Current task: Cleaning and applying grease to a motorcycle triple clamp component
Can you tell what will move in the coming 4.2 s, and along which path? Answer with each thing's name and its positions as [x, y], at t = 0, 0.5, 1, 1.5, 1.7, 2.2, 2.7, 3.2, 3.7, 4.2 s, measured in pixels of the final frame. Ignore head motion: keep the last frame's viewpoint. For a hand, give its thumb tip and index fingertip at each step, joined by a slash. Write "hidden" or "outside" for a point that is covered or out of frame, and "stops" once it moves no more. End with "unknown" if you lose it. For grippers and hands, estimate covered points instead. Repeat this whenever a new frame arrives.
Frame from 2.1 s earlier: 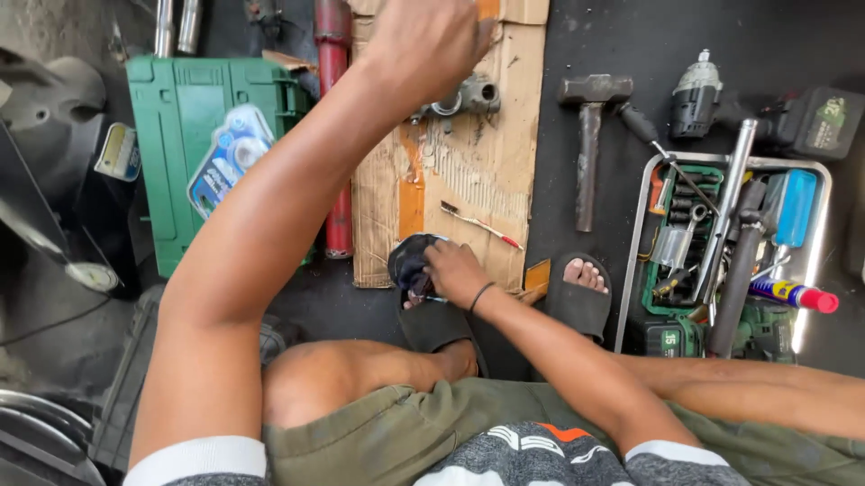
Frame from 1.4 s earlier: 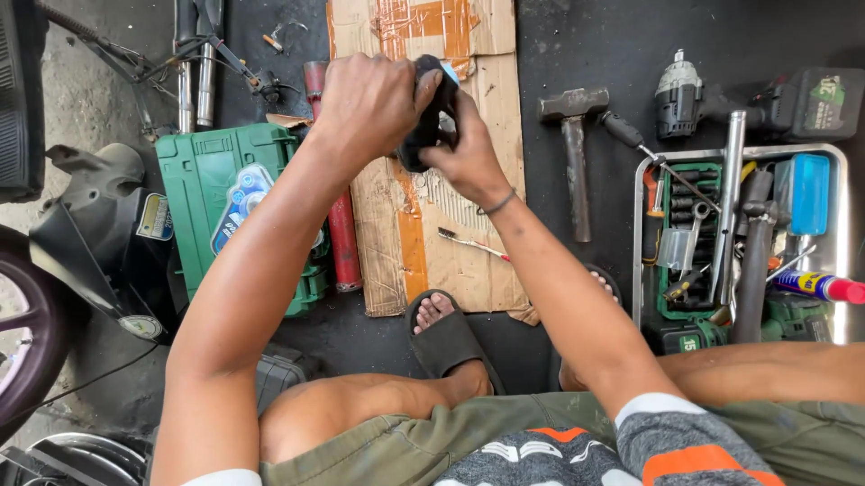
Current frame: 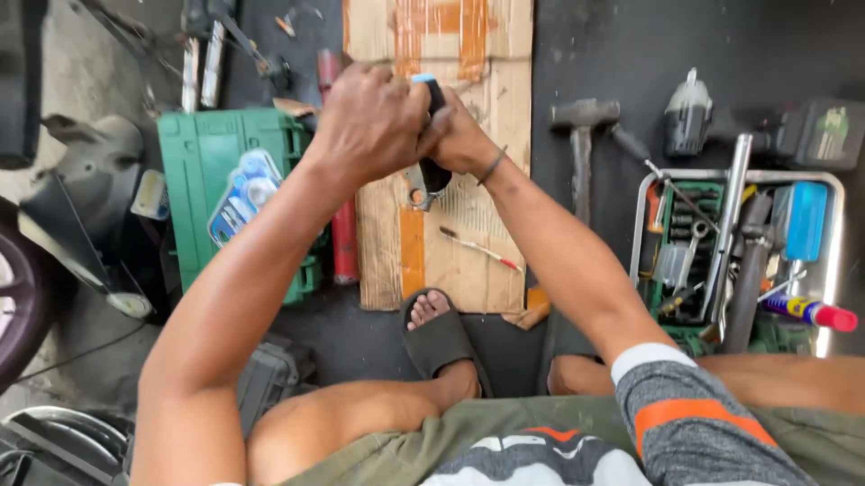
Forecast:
metal triple clamp with steering stem: [420, 193] [427, 169] [399, 187] [401, 184] [399, 180] [384, 179] [381, 174] [384, 178] [389, 178] [402, 164]
round black cloth with blue edge: [431, 142] [401, 176] [496, 221] [482, 200] [468, 203] [421, 161] [414, 163] [426, 189] [421, 209] [406, 235]
left hand: [455, 123]/[401, 124] [385, 156]/[368, 170] [362, 131]/[345, 158] [362, 130]/[343, 148] [351, 131]/[333, 148] [362, 139]/[342, 151] [348, 127]/[332, 144] [341, 127]/[324, 139] [363, 140]/[349, 156] [388, 142]/[372, 161]
right hand: [424, 140]/[425, 135] [365, 181]/[386, 167] [492, 229]/[505, 202] [472, 223]/[477, 183] [466, 205]/[465, 182] [414, 163]/[421, 159] [424, 165]/[416, 168] [427, 190]/[421, 176] [419, 216]/[423, 188] [400, 221]/[408, 218]

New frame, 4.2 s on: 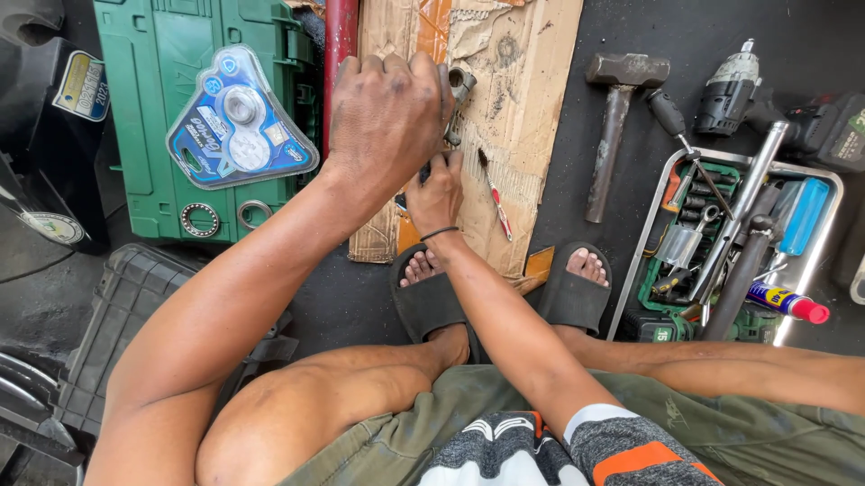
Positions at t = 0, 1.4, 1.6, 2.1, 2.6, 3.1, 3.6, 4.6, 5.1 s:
metal triple clamp with steering stem: [456, 97] [479, 109] [478, 104] [449, 89] [483, 104] [492, 88] [458, 91] [443, 103] [443, 102]
round black cloth with blue edge: [416, 182] [480, 166] [457, 150] [439, 157] [415, 194] [477, 177] [445, 147] [428, 173] [442, 163]
left hand: [443, 64]/[417, 86] [482, 39]/[456, 96] [490, 49]/[453, 99] [501, 77]/[487, 87] [514, 74]/[509, 79] [497, 37]/[482, 86] [459, 11]/[444, 69] [473, 29]/[441, 72] [474, 34]/[438, 69]
right hand: [412, 165]/[421, 162] [492, 144]/[500, 133] [476, 124]/[483, 100] [462, 120]/[461, 105] [428, 167]/[428, 141] [499, 156]/[493, 128] [467, 135]/[448, 93] [444, 163]/[429, 133] [452, 145]/[444, 122]

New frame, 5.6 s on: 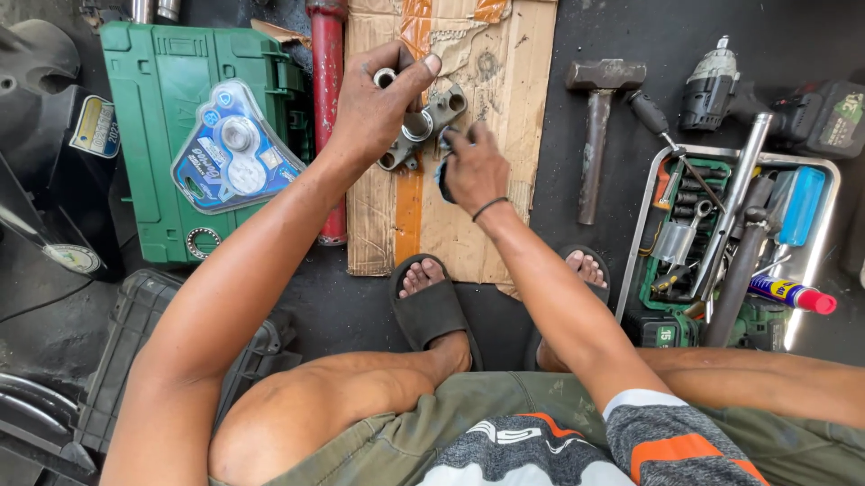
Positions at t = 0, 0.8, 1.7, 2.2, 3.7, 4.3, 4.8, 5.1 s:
metal triple clamp with steering stem: [416, 126] [416, 118] [421, 136] [379, 212] [367, 220] stops
round black cloth with blue edge: [446, 175] [455, 213] [471, 247] stops
left hand: [435, 63]/[407, 98] [416, 78]/[393, 74] [425, 82]/[414, 130] [346, 196]/[348, 245] [227, 258]/[191, 234] [267, 189]/[247, 167] unknown
right hand: [449, 154]/[442, 135] [448, 191]/[444, 172] [533, 182]/[539, 159] [651, 96]/[655, 55] [576, 158]/[567, 119] [567, 141]/[565, 116] outside outside

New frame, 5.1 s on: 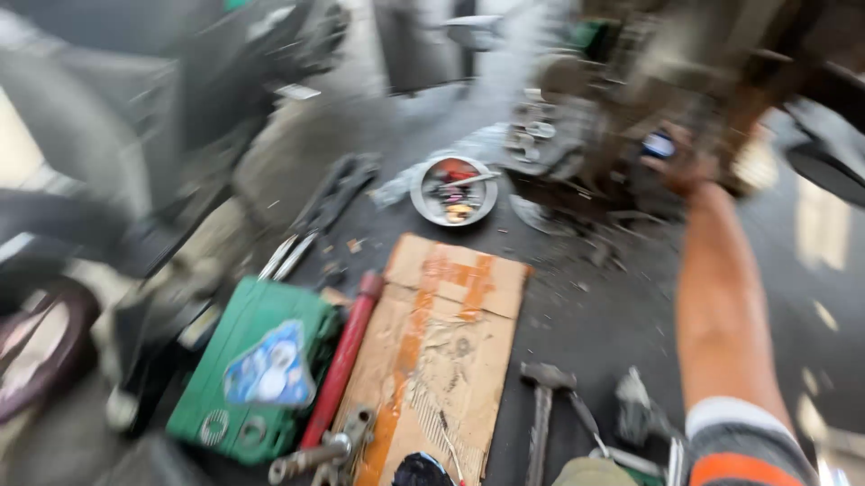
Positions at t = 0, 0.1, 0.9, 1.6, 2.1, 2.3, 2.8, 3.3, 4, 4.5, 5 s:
small blue grease tub: [658, 146] [655, 154] outside outside outside outside outside outside outside outside outside
round blue grease tub lid: [658, 143] [655, 152] [583, 477] outside outside outside [472, 437] [440, 455] [448, 439] [449, 430] [452, 429]
right hand: [643, 160]/[664, 125] [638, 159]/[654, 132] outside/[621, 456] outside outside outside outside outside outside outside outside

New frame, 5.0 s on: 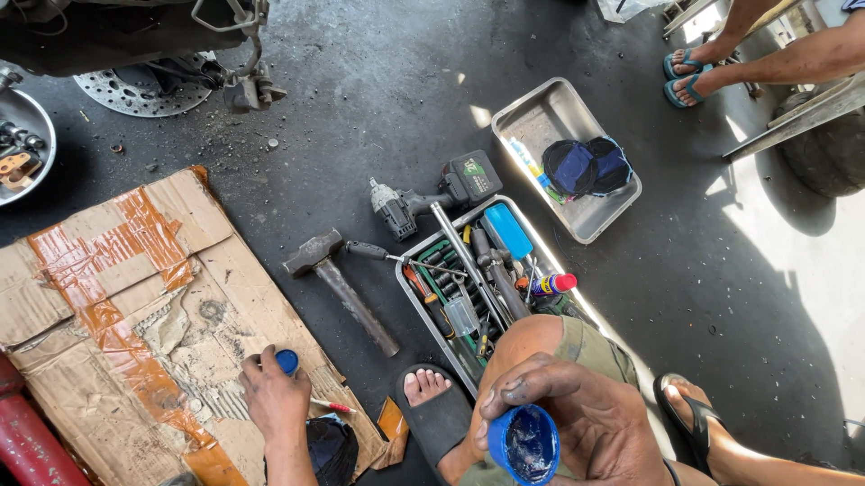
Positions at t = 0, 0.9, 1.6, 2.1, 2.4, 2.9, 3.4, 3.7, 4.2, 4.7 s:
small blue grease tub: [524, 444] [466, 442] [430, 448] [419, 442] [423, 437] [423, 432] [394, 383] [307, 407] outside outside
left hand: [299, 371]/[268, 349] [430, 445]/[437, 396] [393, 457]/[402, 412] [397, 450]/[388, 411] [418, 447]/[384, 415] [429, 449]/[390, 415] [409, 397]/[359, 372] [331, 425]/[273, 388] outside outside
right hand: [524, 473]/[510, 396] [474, 471]/[490, 380] outside/[438, 445] outside/[429, 436] outside/[459, 449] outside/[443, 448] outside/[470, 450] outside/[474, 414] outside/[360, 471] outside

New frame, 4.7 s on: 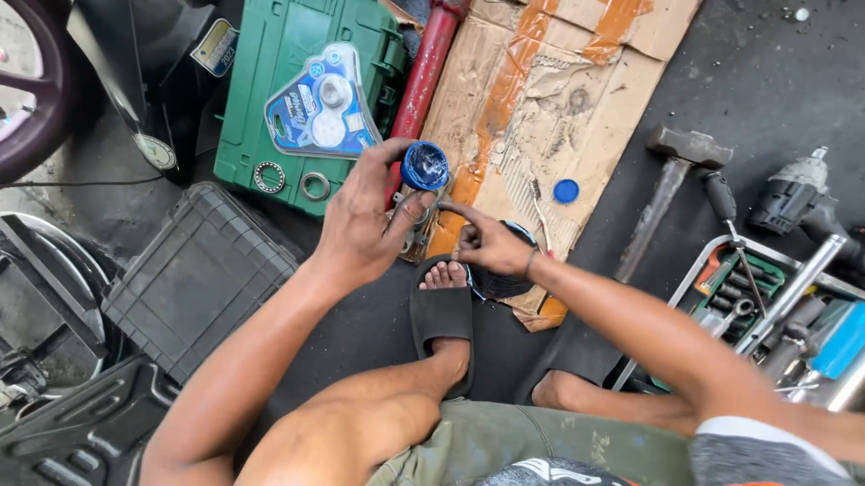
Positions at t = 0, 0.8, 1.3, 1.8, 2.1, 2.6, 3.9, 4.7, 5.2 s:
small blue grease tub: [424, 167] [428, 165] [430, 164] [434, 163] [433, 166] [428, 167] [420, 155] [419, 145] [418, 143]
left hand: [428, 192]/[409, 142] [434, 188]/[419, 140] [435, 184]/[420, 139] [437, 184]/[424, 142] [436, 181]/[424, 144] [433, 183]/[426, 149] [431, 174]/[412, 134] [428, 162]/[410, 126] [426, 159]/[409, 121]
right hand: [455, 257]/[441, 205] [423, 257]/[429, 230] [430, 250]/[433, 226] [406, 276]/[420, 246] [468, 225]/[472, 183] [449, 221]/[437, 172] [442, 227]/[421, 185] [446, 196]/[417, 188] [448, 200]/[419, 191]

